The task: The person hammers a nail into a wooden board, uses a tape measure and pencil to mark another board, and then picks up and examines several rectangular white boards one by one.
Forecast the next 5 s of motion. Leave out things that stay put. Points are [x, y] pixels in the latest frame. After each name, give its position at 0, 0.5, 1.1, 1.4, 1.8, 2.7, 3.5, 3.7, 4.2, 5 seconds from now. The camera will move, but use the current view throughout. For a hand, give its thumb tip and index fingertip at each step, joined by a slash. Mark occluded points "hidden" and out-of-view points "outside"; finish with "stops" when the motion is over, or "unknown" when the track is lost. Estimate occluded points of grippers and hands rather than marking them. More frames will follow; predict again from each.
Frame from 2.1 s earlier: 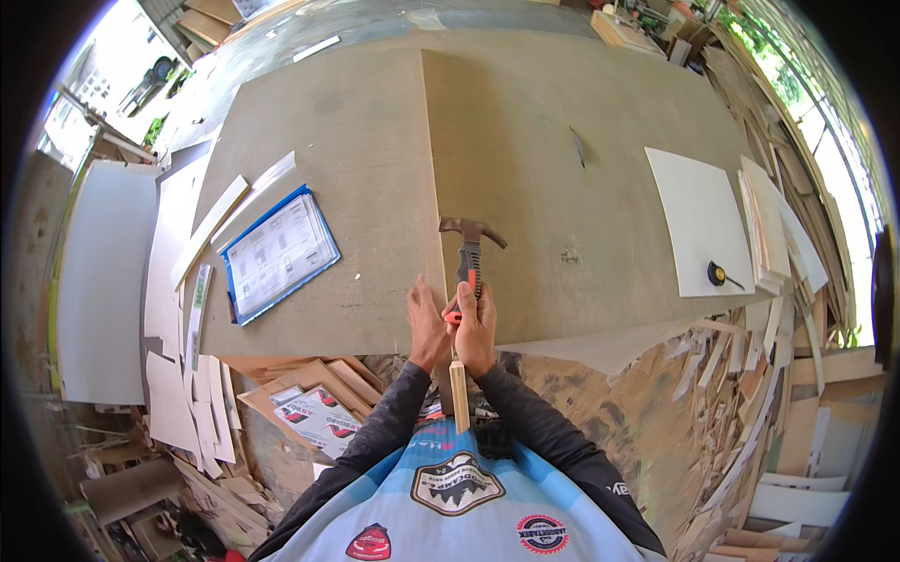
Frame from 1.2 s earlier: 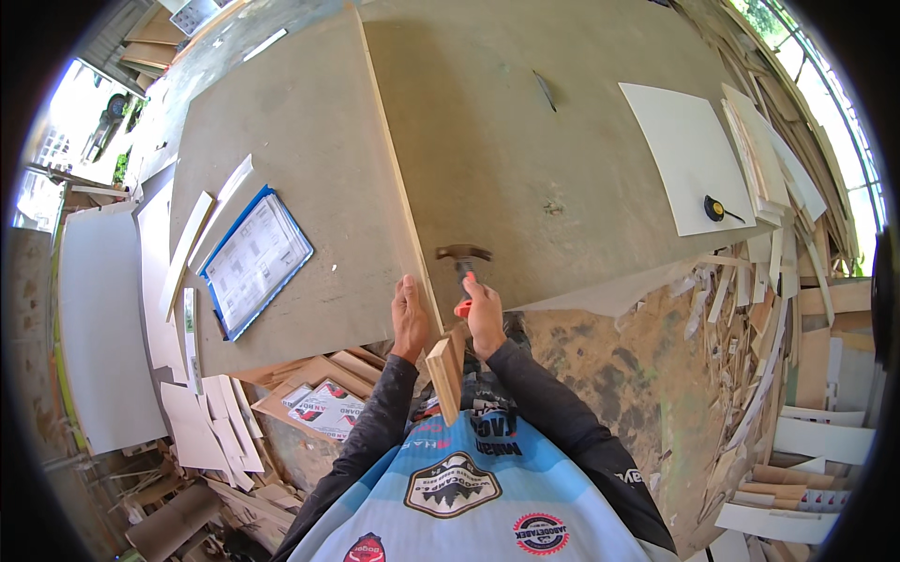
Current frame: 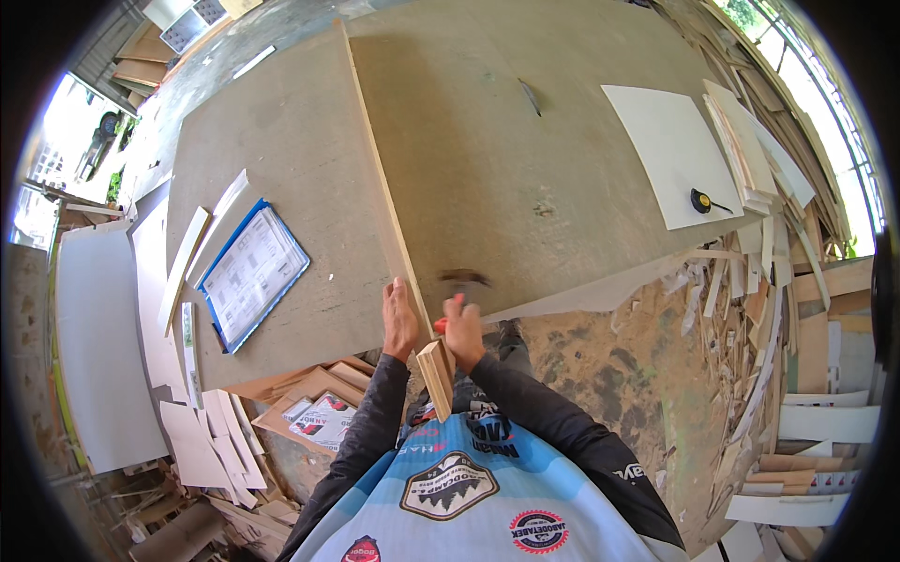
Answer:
claw hammer with red and black handle: [460, 296] [455, 289] [457, 287] [433, 293] [428, 288] [396, 232] [389, 234] [424, 226] [389, 239] [397, 233]
long wooden saw fence with crosspiece: [385, 201] [378, 202] [381, 200] [372, 198] [362, 202] [372, 251] [365, 265] [362, 263] [364, 268] [357, 271]
left hand: [393, 280]/[406, 288] [387, 281]/[400, 289] [391, 279]/[400, 288] [414, 302]/[402, 285] [399, 341]/[392, 315] [389, 413]/[384, 384] [384, 424]/[379, 394] [382, 424]/[378, 395] [384, 427]/[379, 399] [377, 444]/[372, 419]
right hand: [443, 297]/[444, 309] [445, 293]/[444, 308] [443, 294]/[438, 306] [433, 301]/[431, 307] [426, 274]/[426, 289] [394, 224]/[389, 241] [399, 222]/[392, 238] [425, 217]/[408, 227] [386, 234]/[386, 252] [397, 223]/[390, 240]

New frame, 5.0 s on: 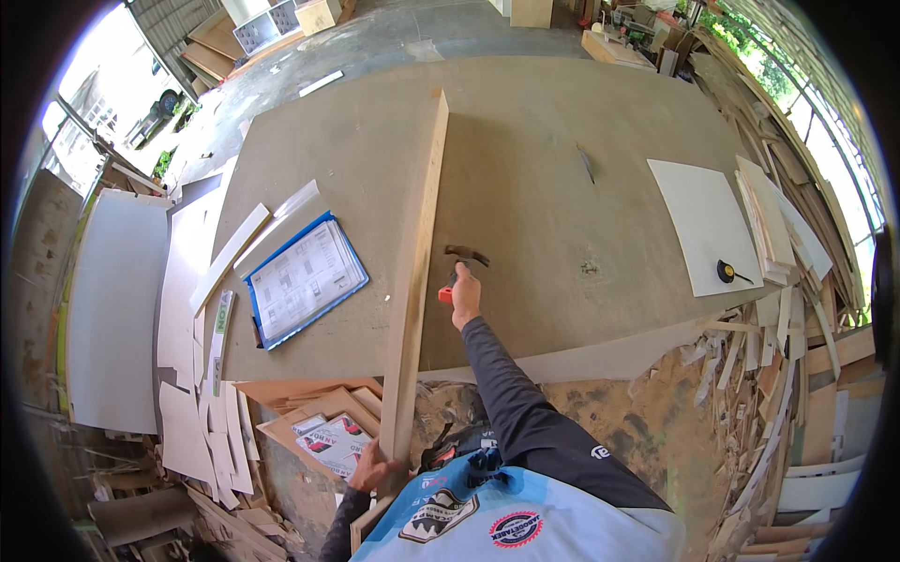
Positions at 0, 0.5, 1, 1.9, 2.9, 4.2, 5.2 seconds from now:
claw hammer with red and black handle: [458, 270] [475, 226] [489, 218] [534, 270] [658, 327] [618, 302] [618, 302]
long wooden saw fence with crosspiece: [413, 298] [434, 318] [442, 312] [439, 270] [509, 225] [496, 200] [504, 210]
yellow and black tape measure: [726, 273] [726, 273] [726, 273] [726, 273] [726, 273] [721, 269] [694, 266]
left hand: [399, 466]/[397, 442] [401, 513]/[401, 487] [399, 506]/[400, 481] [421, 427]/[416, 391] [536, 338]/[499, 308] [526, 318]/[495, 289] [519, 362]/[497, 367]
right hand: [459, 261]/[450, 276] [478, 216]/[473, 233] [498, 213]/[486, 222] [538, 265]/[529, 278] [646, 328]/[639, 339] [707, 283]/[719, 266] [670, 278]/[668, 257]

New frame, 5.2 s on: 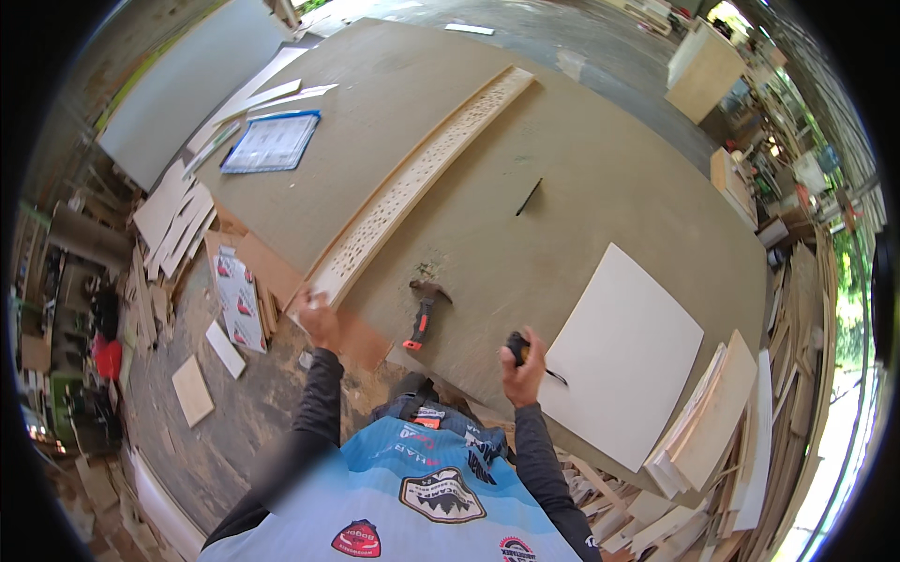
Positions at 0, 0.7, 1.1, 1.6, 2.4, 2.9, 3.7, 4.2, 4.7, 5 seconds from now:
long wooden saw fence with crosspiece: [411, 180] [435, 150] [448, 138] [446, 143] [424, 164] [435, 174] [441, 177] stops
yellow and black tape measure: [517, 347] [540, 265] [582, 251] stops
left hand: [321, 292]/[309, 285] [452, 218]/[457, 217] [443, 173]/[444, 174] [444, 169]/[448, 165] [346, 296]/[318, 246] [359, 303]/[333, 254] [365, 309]/[338, 259] stops
right hand: [504, 348]/[527, 330] [529, 278]/[541, 265] [571, 264]/[577, 255] stops

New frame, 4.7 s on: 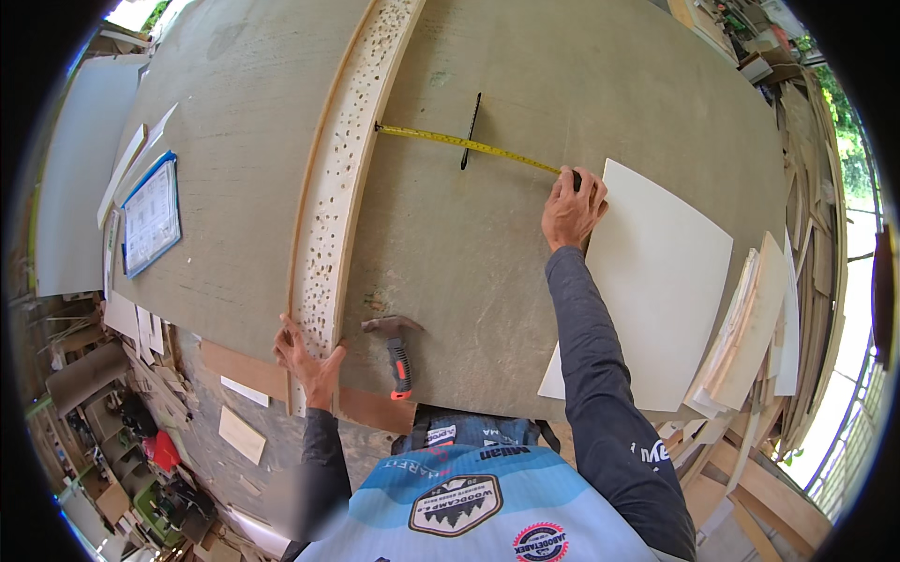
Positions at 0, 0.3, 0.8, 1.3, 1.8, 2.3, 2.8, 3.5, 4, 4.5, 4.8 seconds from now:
claw hammer with red and black handle: [398, 355] [398, 355] [398, 355] [398, 355] [398, 355] [398, 355] [398, 355] [398, 355] [398, 355] [409, 348] [420, 334]
long wooden saw fence with crosspiece: [345, 149] [345, 149] [346, 152] [343, 159] [344, 160] [346, 159] [347, 159] [330, 165] [322, 200] [311, 225] [328, 211]
yellow and black tape measure: [574, 180] [574, 180] [574, 180] [574, 177] [574, 175] [575, 175] [576, 172] [551, 185] [252, 303] [251, 323] [251, 323]
right hand: [560, 183]/[563, 172] [560, 184]/[564, 173] [560, 185]/[564, 172] [559, 182]/[562, 171] [559, 180]/[562, 170] [560, 179]/[563, 169] [560, 177]/[564, 166] [541, 179]/[544, 169] [263, 311]/[249, 296] [412, 346]/[434, 331] [422, 351]/[438, 341]

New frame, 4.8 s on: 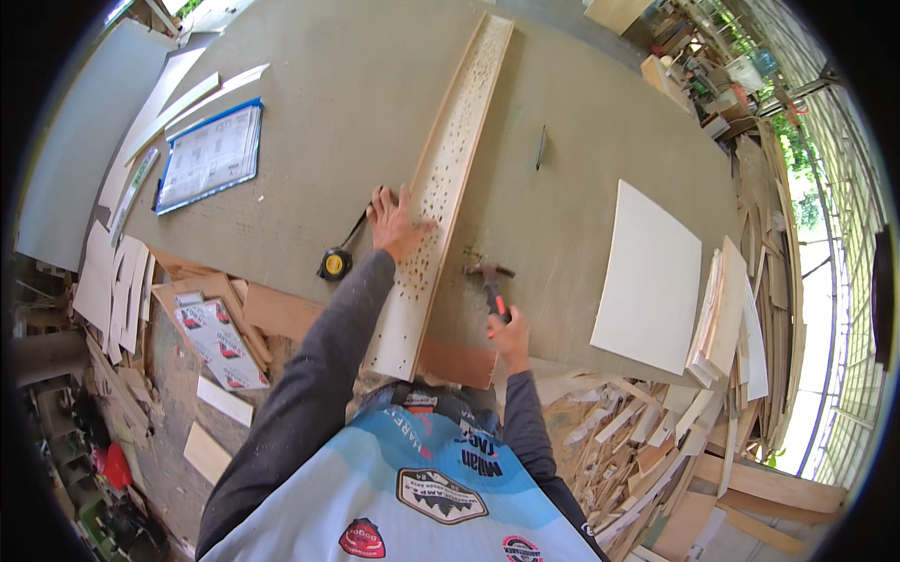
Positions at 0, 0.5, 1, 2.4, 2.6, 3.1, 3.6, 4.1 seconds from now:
claw hammer with red and black handle: [495, 296] [468, 304] [426, 296] [485, 199] [492, 147] [524, 64] [518, 41] [496, 96]
long wooden saw fence with crosspiece: [444, 176] [441, 185] [441, 184] [449, 159] [452, 152] [460, 135] [453, 126] [450, 136]
right hand: [488, 318]/[497, 314] [461, 327]/[469, 327] [426, 315]/[438, 307] [477, 215]/[482, 231] [484, 157]/[488, 175] [516, 68]/[521, 86] [506, 48]/[517, 62] [489, 106]/[500, 123]

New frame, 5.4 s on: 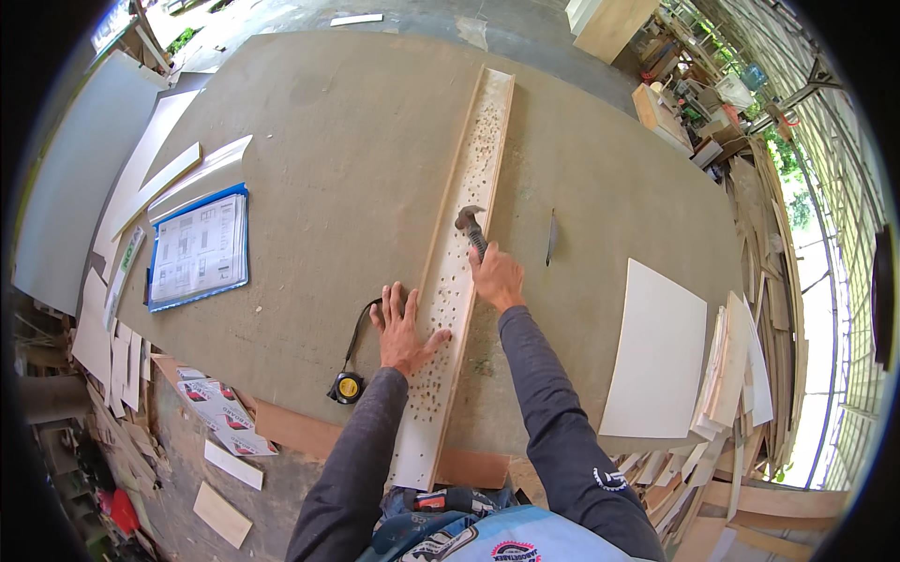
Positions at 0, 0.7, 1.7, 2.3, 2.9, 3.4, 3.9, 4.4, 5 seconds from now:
claw hammer with red and black handle: [478, 242] [417, 252] [344, 304] stops
large square white board: [655, 350] [655, 350] [655, 350] [655, 350] [670, 361] [691, 371] [711, 382] stops
rectangular plywood board with one white face: [734, 360] [734, 360] [734, 360] [734, 360] [734, 360] [734, 360] [732, 361] [704, 354] [663, 344]
left hand: [450, 333]/[411, 291] [424, 320]/[410, 290] [398, 304]/[384, 276] [486, 350]/[476, 327] [575, 382]/[570, 346] [588, 382]/[585, 345] [605, 383]/[594, 362] [686, 394]/[679, 377] [618, 412]/[610, 392]
right hand: [472, 249]/[489, 253] [411, 261]/[425, 272] [390, 339]/[392, 338] [654, 450]/[648, 448] [690, 423]/[681, 420] [690, 428]/[682, 427] [732, 404]/[731, 407] [679, 421]/[686, 421] [664, 405]/[669, 396]

